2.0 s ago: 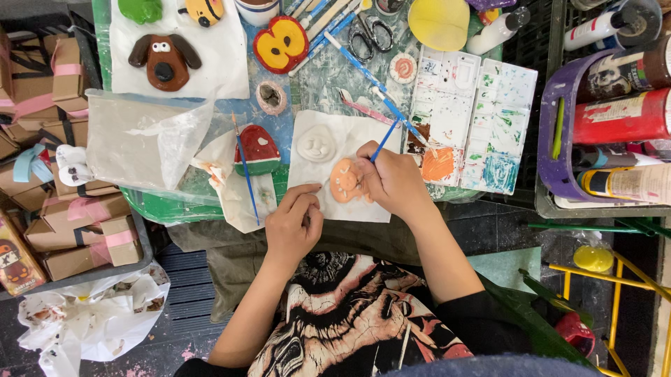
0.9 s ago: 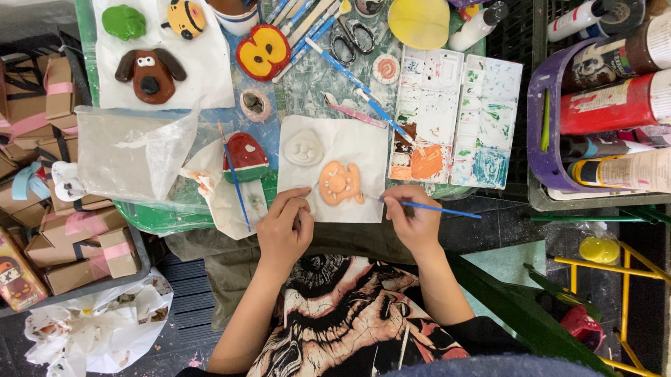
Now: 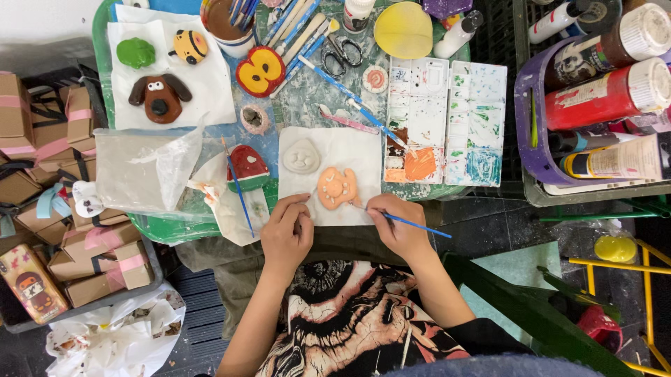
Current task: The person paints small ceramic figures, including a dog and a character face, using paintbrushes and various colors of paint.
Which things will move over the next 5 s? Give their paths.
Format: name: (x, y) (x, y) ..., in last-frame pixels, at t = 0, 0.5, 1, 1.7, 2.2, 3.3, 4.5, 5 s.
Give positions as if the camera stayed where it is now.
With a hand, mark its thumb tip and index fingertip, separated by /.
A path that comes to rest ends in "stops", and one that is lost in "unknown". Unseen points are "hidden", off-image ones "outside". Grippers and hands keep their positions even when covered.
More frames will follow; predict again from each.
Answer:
blue paintbrush: (404, 221) (422, 207) (390, 232) (373, 243) (367, 245) (369, 240) (346, 173) (322, 175)
right hand: (371, 207)/(373, 207) (389, 195)/(386, 195) (354, 220)/(359, 217) (342, 220)/(348, 219) (339, 217)/(344, 216) (337, 215)/(342, 213) (318, 188)/(327, 184) (300, 189)/(314, 184)

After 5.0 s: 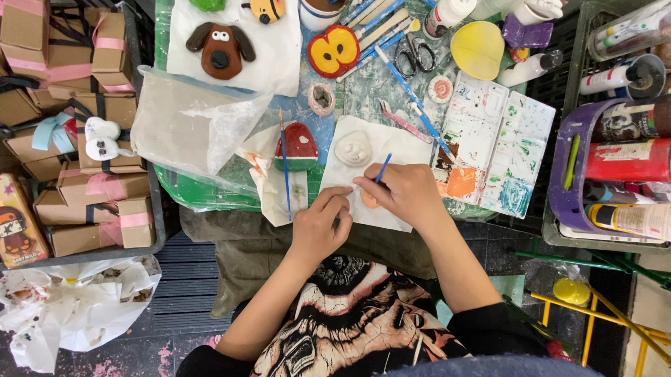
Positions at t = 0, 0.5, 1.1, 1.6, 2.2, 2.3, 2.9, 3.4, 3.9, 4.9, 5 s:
blue paintbrush: (381, 174) (361, 172) (356, 164) (394, 160) (438, 217) (434, 217) (423, 219) (491, 218) (398, 252) (334, 251) (338, 242)
thin blue paintbrush: (285, 169) (285, 169) (285, 169) (285, 169) (285, 169) (285, 169) (285, 169) (285, 169) (285, 169) (434, 187) (439, 217)
left hand: (343, 208)/(344, 208) (344, 206)/(344, 206) (343, 207)/(344, 205) (344, 207)/(344, 206) (345, 206)/(346, 206) (345, 207)/(346, 205) (344, 205)/(345, 205) (345, 205)/(346, 206) (352, 224)/(358, 216) (323, 216)/(324, 222) (331, 204)/(332, 211)
right hand: (356, 183)/(369, 180) (347, 185)/(362, 178) (344, 183)/(363, 172) (371, 169)/(383, 167) (396, 202)/(401, 199) (392, 202)/(398, 200) (380, 203)/(390, 199) (444, 194)/(443, 195) (373, 231)/(375, 225) (461, 200)/(449, 196) (443, 211)/(443, 211)

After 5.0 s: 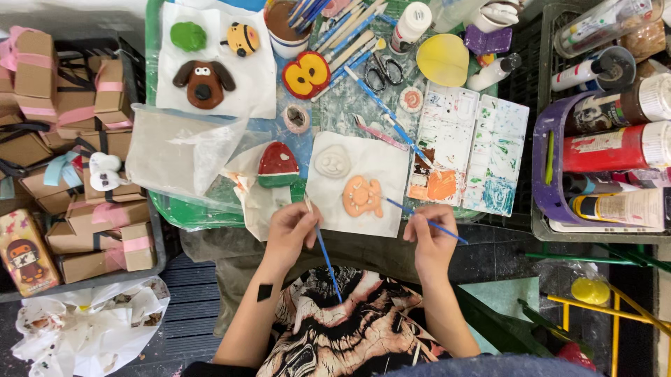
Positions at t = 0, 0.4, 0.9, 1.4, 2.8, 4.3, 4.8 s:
thin blue paintbrush: (420, 219) (420, 219) (420, 220) (421, 224) (413, 240) (405, 233) (384, 196)
right hand: (422, 212)/(423, 212) (420, 213)/(417, 215) (419, 217)/(413, 214) (419, 221)/(413, 217) (402, 230)/(404, 225) (389, 219)/(392, 218) (359, 190)/(370, 189)

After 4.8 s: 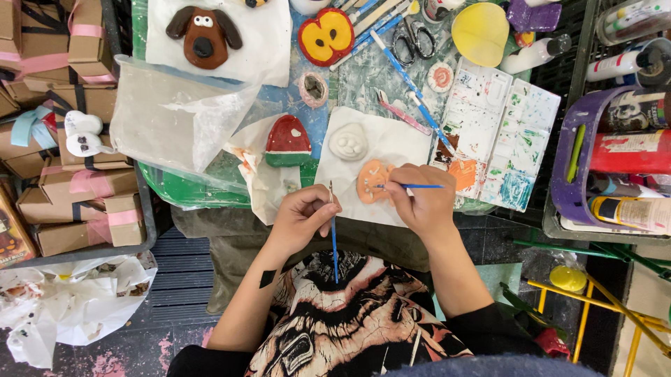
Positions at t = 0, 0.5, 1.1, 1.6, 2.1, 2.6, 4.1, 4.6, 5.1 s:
blue paintbrush: (333, 234) (333, 234) (332, 235) (333, 236) (333, 235) (333, 235) (324, 229) (336, 194) (338, 193)
thin blue paintbrush: (407, 186) (370, 173) (352, 168) (355, 165) (353, 164) (351, 167) (431, 257) (420, 211) (426, 191)
left hand: (335, 207)/(334, 211) (334, 208)/(333, 213) (334, 209)/(334, 213) (336, 209)/(334, 214) (336, 208)/(334, 214) (335, 208)/(333, 213) (324, 197)/(329, 212) (357, 201)/(345, 183) (353, 202)/(340, 183)
right hand: (382, 180)/(394, 179) (351, 177)/(364, 174) (339, 180)/(355, 175) (340, 176)/(357, 170) (338, 175)/(355, 169) (339, 177)/(355, 170) (413, 243)/(413, 227) (390, 206)/(416, 202) (407, 182)/(426, 181)

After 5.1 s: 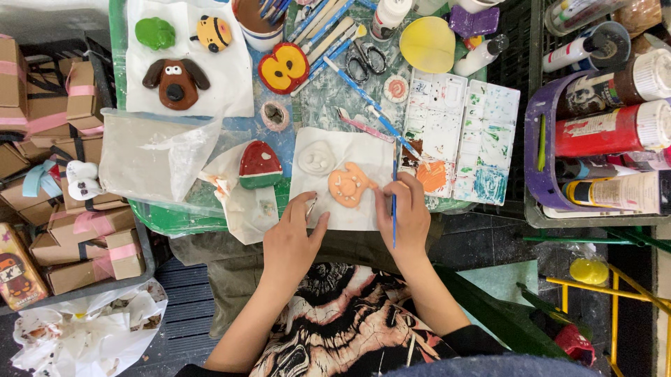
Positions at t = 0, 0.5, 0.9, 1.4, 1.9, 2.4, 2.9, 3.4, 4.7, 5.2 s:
blue paintbrush: (310, 208) (326, 207) (308, 197) (298, 191) (315, 190) stops
thin blue paintbrush: (394, 197) (408, 181) (478, 225) (466, 213) (461, 215) (382, 246) (377, 243) (376, 241) (385, 235) (386, 234)
left hand: (326, 215)/(311, 199) (332, 210)/(321, 200) (320, 204)/(305, 207) (292, 204)/(295, 187) (312, 194)/(305, 187) stops
right hand: (376, 190)/(391, 187) (393, 168)/(401, 160) (464, 214)/(468, 212) (452, 202)/(448, 201) (450, 206)/(441, 197) (363, 225)/(368, 223) (357, 221)/(364, 216) (354, 219)/(361, 214) (366, 215)/(368, 212) (368, 214)/(368, 212)

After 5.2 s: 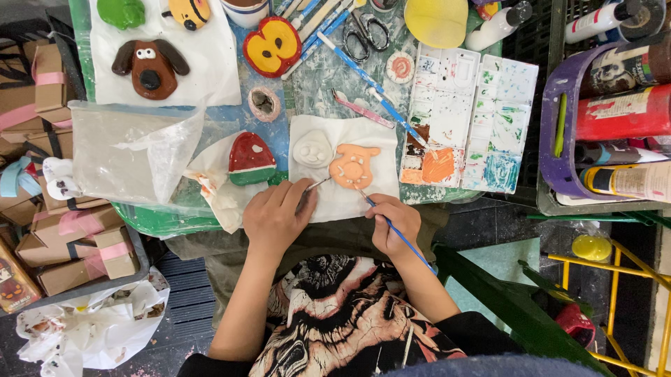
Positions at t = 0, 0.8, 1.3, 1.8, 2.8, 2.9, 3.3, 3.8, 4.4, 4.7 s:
thin blue paintbrush: (395, 230) (402, 234) (414, 232) (403, 231) (403, 232) (401, 232) (405, 232) (395, 237) (403, 239) (404, 184)
right hand: (376, 209)/(376, 206) (381, 212)/(381, 208) (394, 212)/(391, 205) (383, 210)/(383, 202) (383, 209)/(383, 203) (382, 207)/(382, 203) (389, 207)/(389, 202) (374, 214)/(376, 210) (376, 212)/(377, 209) (372, 177)/(376, 180)

